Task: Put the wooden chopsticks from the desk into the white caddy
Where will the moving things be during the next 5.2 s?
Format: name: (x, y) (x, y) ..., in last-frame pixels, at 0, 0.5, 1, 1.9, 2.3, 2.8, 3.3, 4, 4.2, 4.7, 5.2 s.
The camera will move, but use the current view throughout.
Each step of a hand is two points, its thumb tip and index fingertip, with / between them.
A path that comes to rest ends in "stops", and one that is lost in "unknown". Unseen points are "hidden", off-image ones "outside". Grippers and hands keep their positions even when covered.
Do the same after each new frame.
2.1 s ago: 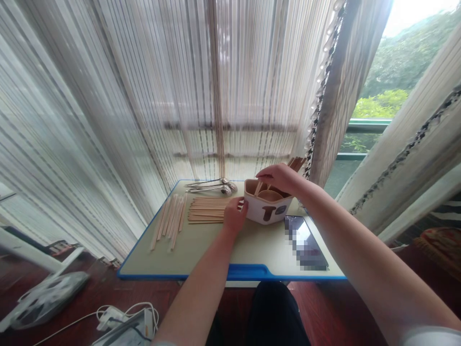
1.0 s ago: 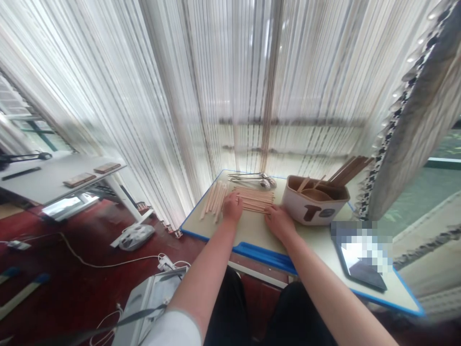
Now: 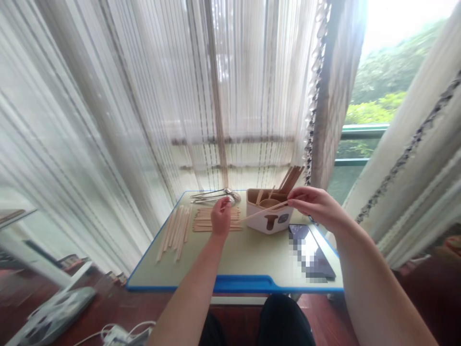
light wooden chopstick: (267, 210) (279, 185) (270, 184) (258, 191) (256, 194) (253, 194) hidden hidden hidden hidden hidden
light wooden chopstick: hidden (213, 224) (213, 224) (213, 224) (213, 224) (213, 224) (213, 224) (213, 224) (218, 229) (227, 215) (280, 192)
left hand: (228, 201)/(228, 197) (253, 211)/(250, 199) (251, 209)/(246, 198) (250, 209)/(247, 198) (250, 209)/(246, 198) (250, 209)/(246, 198) (235, 205)/(231, 191) (207, 209)/(207, 199) (205, 209)/(204, 201) (203, 210)/(202, 201) (220, 207)/(217, 198)
right hand: (290, 201)/(287, 199) (304, 177)/(302, 178) (293, 175)/(290, 177) (266, 180)/(265, 187) (263, 186)/(260, 190) (258, 189)/(253, 186) (258, 187)/(252, 178) (233, 226)/(232, 229) (234, 226)/(233, 230) (232, 221)/(224, 220) (291, 176)/(280, 174)

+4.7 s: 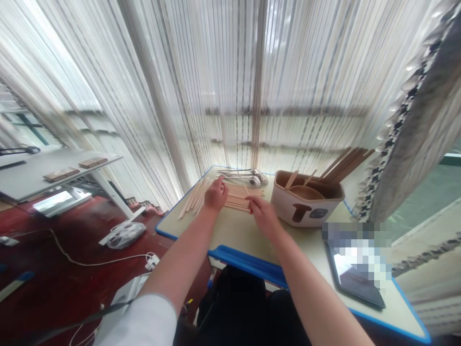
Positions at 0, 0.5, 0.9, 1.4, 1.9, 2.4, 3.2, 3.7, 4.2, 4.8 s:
light wooden chopstick: (246, 190) (337, 153) (341, 180) (305, 179) (297, 179) (294, 178) (289, 186) hidden hidden hidden
light wooden chopstick: hidden (232, 210) (232, 210) (232, 210) (232, 210) (232, 210) (232, 210) (232, 210) (232, 212) (247, 211)
left hand: (225, 186)/(226, 177) (242, 185)/(242, 175) (283, 196)/(275, 178) (280, 196)/(273, 180) (277, 194)/(274, 180) (279, 194)/(274, 179) (277, 196)/(273, 180) (233, 170)/(231, 164) (229, 181)/(227, 172) (216, 174)/(211, 170)
right hand: (253, 203)/(244, 200) (355, 147)/(335, 146) (365, 180)/(347, 178) (307, 172)/(304, 167) (303, 175)/(306, 159) (308, 174)/(312, 157) (299, 178)/(296, 170) (256, 199)/(249, 190) (253, 214)/(254, 217) (270, 212)/(262, 216)

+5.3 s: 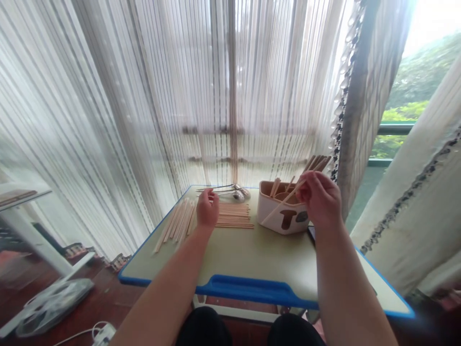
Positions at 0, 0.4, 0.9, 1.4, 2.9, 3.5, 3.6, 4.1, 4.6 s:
light wooden chopstick: (287, 199) (334, 180) (286, 185) (283, 187) hidden hidden hidden hidden hidden
light wooden chopstick: hidden hidden hidden hidden (217, 229) (224, 217) (226, 217) (276, 180) (335, 179)
left hand: (216, 194)/(214, 190) (253, 212)/(250, 201) (273, 208)/(262, 190) (269, 209)/(260, 192) (203, 194)/(202, 188) (206, 197)/(206, 192) (206, 196)/(206, 193) (214, 196)/(214, 192) (260, 196)/(253, 187)
right hand: (309, 174)/(302, 178) (347, 176)/(335, 177) (283, 183)/(280, 192) (281, 186)/(276, 189) (236, 229)/(235, 233) (243, 223)/(237, 220) (243, 224)/(236, 225) (273, 183)/(266, 183) (356, 179)/(339, 177)

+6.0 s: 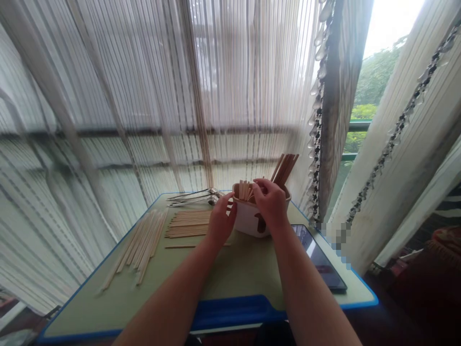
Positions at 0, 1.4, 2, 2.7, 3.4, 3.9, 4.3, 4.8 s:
light wooden chopstick: (251, 191) (246, 192) (242, 188) hidden hidden hidden hidden hidden
light wooden chopstick: (194, 247) (194, 247) (194, 247) (194, 247) (199, 245) (206, 226) (222, 222) (231, 221)
left hand: (235, 204)/(235, 194) (236, 207)/(235, 198) (237, 207)/(236, 198) (234, 208)/(235, 199) (185, 211)/(184, 204) (166, 201)/(165, 196) (183, 203)/(182, 198) (203, 209)/(204, 204)
right hand: (256, 183)/(254, 181) (252, 189)/(246, 182) (237, 195)/(247, 172) (241, 193)/(244, 178) (209, 245)/(211, 248) (211, 229)/(205, 230) (224, 205)/(217, 209) (229, 202)/(224, 207)

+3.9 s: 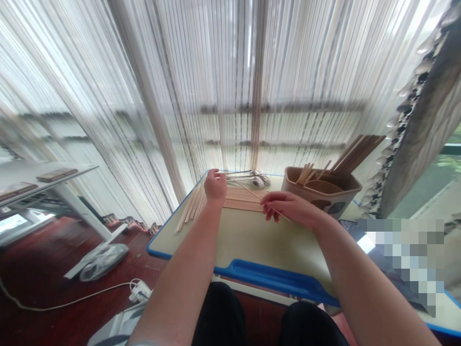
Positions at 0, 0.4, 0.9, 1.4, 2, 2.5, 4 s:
light wooden chopstick: (263, 201) (290, 199) (302, 200) (433, 170) (325, 169) (315, 173) hidden
left hand: (221, 174)/(219, 170) (236, 178)/(234, 173) (255, 186)/(255, 182) (259, 187)/(259, 178) (287, 205)/(284, 182) (288, 206)/(286, 183) (231, 181)/(230, 178)
right hand: (269, 204)/(261, 204) (293, 183)/(282, 186) (299, 180)/(290, 186) outside/(436, 161) (326, 165)/(319, 167) (317, 171)/(312, 160) (263, 209)/(261, 211)

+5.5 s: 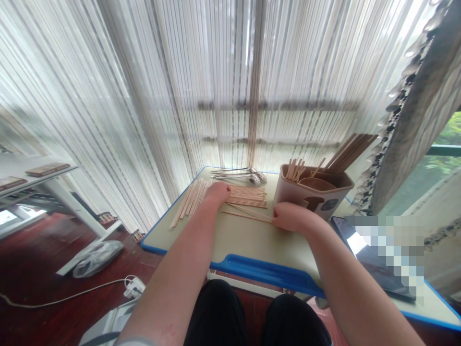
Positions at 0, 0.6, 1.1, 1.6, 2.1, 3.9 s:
light wooden chopstick: (252, 212) (351, 183) (399, 156) (320, 171) (305, 173) hidden
left hand: (229, 192)/(230, 193) (231, 191)/(231, 191) (242, 192)/(239, 194) (247, 192)/(244, 193) (249, 195)/(246, 196) (241, 195)/(242, 195)
right hand: (276, 220)/(278, 225) (407, 189)/(373, 181) outside/(445, 156) (339, 159)/(324, 161) (307, 172)/(301, 172) unknown

